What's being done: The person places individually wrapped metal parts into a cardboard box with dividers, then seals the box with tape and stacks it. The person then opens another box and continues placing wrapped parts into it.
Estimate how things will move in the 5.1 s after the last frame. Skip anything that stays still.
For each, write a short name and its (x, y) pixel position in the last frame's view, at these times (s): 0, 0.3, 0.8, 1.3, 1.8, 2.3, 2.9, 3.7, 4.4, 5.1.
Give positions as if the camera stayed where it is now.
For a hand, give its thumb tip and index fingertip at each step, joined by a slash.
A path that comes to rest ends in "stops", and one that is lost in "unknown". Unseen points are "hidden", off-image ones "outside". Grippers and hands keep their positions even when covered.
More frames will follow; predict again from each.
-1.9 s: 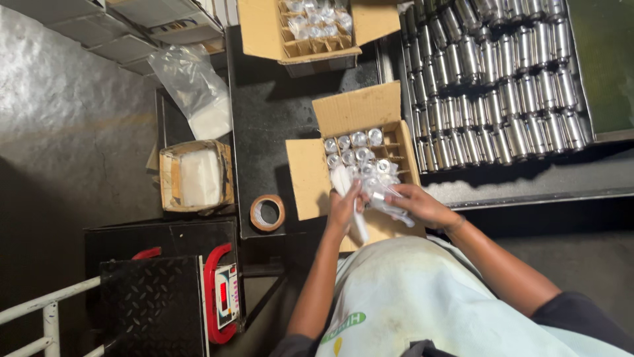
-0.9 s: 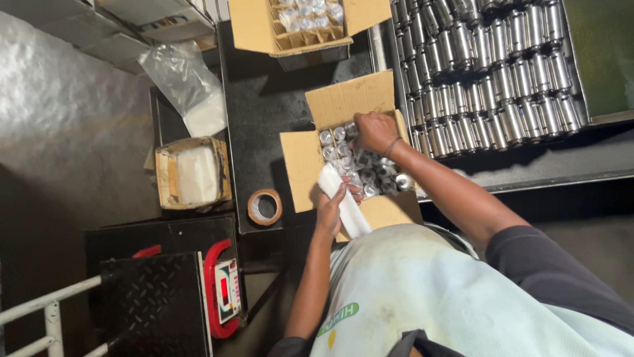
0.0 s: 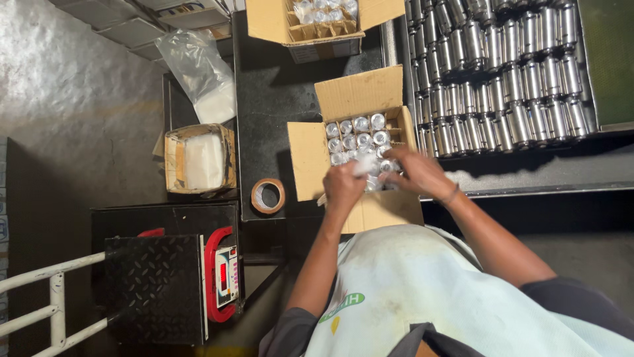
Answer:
bundle of white plastic bags: (345, 181) (338, 181) (361, 168) (372, 191) (334, 201) (344, 202) (342, 200) (351, 190) (386, 193) (376, 169)
shiny metal cylinder: hidden hidden (512, 123) (394, 169) (409, 169) (408, 169) (402, 165) stops
left hand: (370, 171)/(364, 165) (362, 173)/(351, 166) (375, 164)/(368, 171) (386, 180)/(390, 179) (339, 177)/(338, 181) (350, 178)/(348, 181) (342, 183)/(351, 178) (359, 175)/(361, 167) (402, 178)/(397, 175) (389, 163)/(381, 170)
right hand: (388, 177)/(390, 160) (420, 164)/(436, 137) (501, 140)/(523, 136) (395, 177)/(393, 172) (408, 173)/(414, 158) (400, 177)/(395, 165) (452, 154)/(442, 148) unknown

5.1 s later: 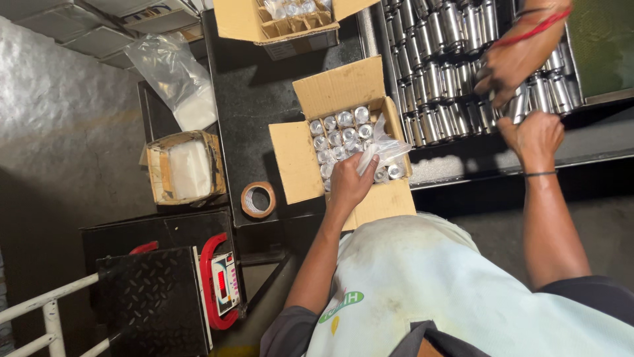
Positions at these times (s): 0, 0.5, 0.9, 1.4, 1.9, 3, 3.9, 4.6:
bundle of white plastic bags: (365, 164) (377, 160) (383, 179) (343, 186) (346, 189) (324, 166) (340, 183) (343, 181)
shiny metal cylinder: (518, 105) (451, 168) (401, 160) (391, 142) (391, 132) (387, 142) stops
shiny metal cylinder: hidden hidden hidden hidden hidden (436, 129) (381, 160) (382, 128)
left hand: (377, 156)/(370, 164) (387, 157)/(381, 156) (389, 188)/(393, 170) (347, 163)/(350, 166) (349, 178)/(358, 172) (338, 166)/(332, 170) (343, 155)/(347, 160) (339, 166)/(342, 157)
right hand: (504, 122)/(525, 125) (469, 178)/(454, 186) (414, 167)/(415, 168) (391, 158)/(388, 144) (397, 134)/(389, 123) (414, 156)/(429, 135) (381, 156)/(376, 153) (353, 162)/(356, 150)

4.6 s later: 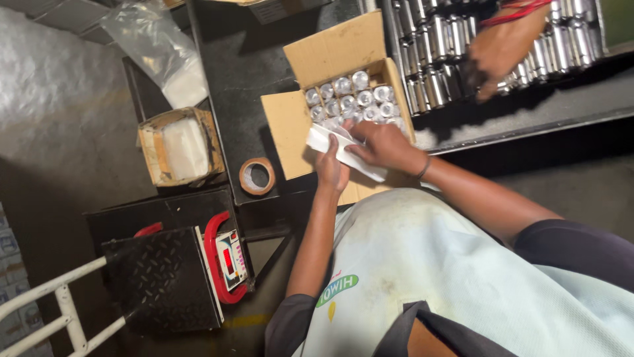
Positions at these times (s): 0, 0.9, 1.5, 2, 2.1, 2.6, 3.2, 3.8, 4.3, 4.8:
bundle of white plastic bags: (344, 153) (341, 134) (334, 111) (301, 145) (299, 148) (360, 153) (321, 173) (333, 184) (329, 179) (329, 172)
shiny metal cylinder: hidden (470, 80) (371, 144) (321, 155) (326, 161) (354, 134) (362, 82) (301, 133) (364, 99) (353, 116)
left hand: (339, 137)/(342, 128) (356, 131)/(350, 132) (346, 116)/(344, 113) (303, 122)/(305, 121) (305, 130)/(307, 127) (361, 146)/(360, 135) (332, 163)/(329, 168) (334, 187)/(336, 173) (331, 183)/(334, 164) (335, 149)/(336, 153)
right hand: (353, 132)/(355, 120) (439, 98)/(447, 103) (364, 151)/(362, 131) (338, 166)/(345, 152) (349, 167)/(353, 160) (374, 135)/(368, 119) (405, 63)/(409, 61) (350, 124)/(326, 107) (396, 69)/(412, 55) (424, 129)/(407, 134)

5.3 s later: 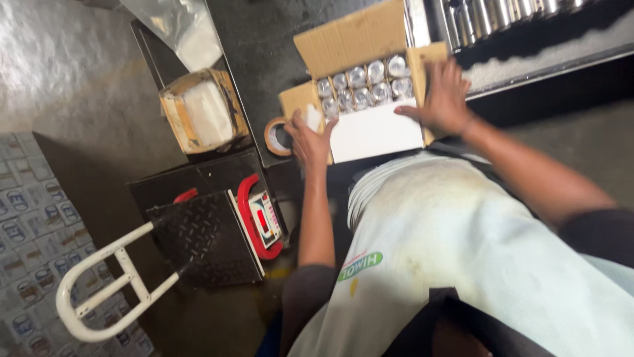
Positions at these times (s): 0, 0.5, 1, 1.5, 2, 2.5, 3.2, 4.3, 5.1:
cardboard box with dividers: (367, 104) (368, 110) (372, 108) (387, 95) (381, 102) (379, 101) (373, 109) (378, 108) (395, 118)
bundle of white plastic bags: (312, 121) (292, 128) (347, 126) (360, 145) (372, 133) (359, 139) (357, 142) (339, 183) (364, 180)
roll of brown tape: (280, 137) (280, 137) (280, 137) (280, 137) (364, 73) (378, 87) (365, 52) (341, 66) (286, 142)
left hand: (336, 125)/(296, 117) (322, 122)/(298, 111) (355, 105)/(343, 89) (401, 118)/(387, 102) (397, 111)/(376, 97) (394, 121)/(381, 93) (392, 112)/(357, 110) (350, 166)/(337, 173) (358, 164)/(348, 166)
right hand: (402, 113)/(430, 62) (394, 146)/(387, 102) (425, 114)/(423, 66) (324, 112)/(311, 101) (384, 89)/(379, 81) (391, 98)/(378, 86) (353, 69)/(355, 64) (332, 62)/(342, 62) (414, 63)/(408, 59)

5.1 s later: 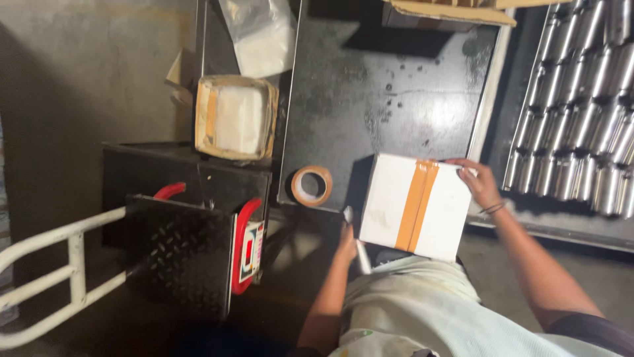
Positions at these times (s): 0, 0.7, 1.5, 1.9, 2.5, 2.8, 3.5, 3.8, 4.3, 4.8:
cardboard box with dividers: (416, 206) (323, 208) (219, 227) (222, 215) (360, 308) outside outside outside outside outside
bundle of white plastic bags: (357, 243) (291, 271) (205, 308) (192, 277) (399, 341) (552, 341) outside outside outside outside
left hand: (357, 225)/(345, 222) (329, 267)/(312, 254) (198, 294)/(207, 286) (190, 270)/(192, 260) (394, 339)/(389, 326) (538, 354)/(519, 338) outside outside outside outside
right hand: (456, 171)/(449, 162) (308, 150)/(305, 160) (206, 167)/(213, 170) (202, 177)/(206, 181) (312, 325)/(321, 326) outside outside outside outside outside

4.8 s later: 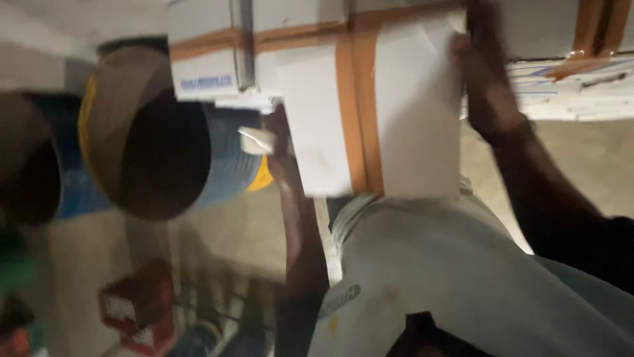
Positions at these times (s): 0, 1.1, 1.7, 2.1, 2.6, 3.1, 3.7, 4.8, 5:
bundle of white plastic bags: (258, 141) (446, 159) outside outside outside outside outside outside outside
left hand: (298, 127)/(307, 114) (446, 159)/(462, 158) (598, 176)/(585, 164) outside outside outside outside outside outside
right hand: (450, 81)/(452, 51) (489, 221)/(504, 217) (552, 317)/(538, 312) outside outside outside outside outside outside

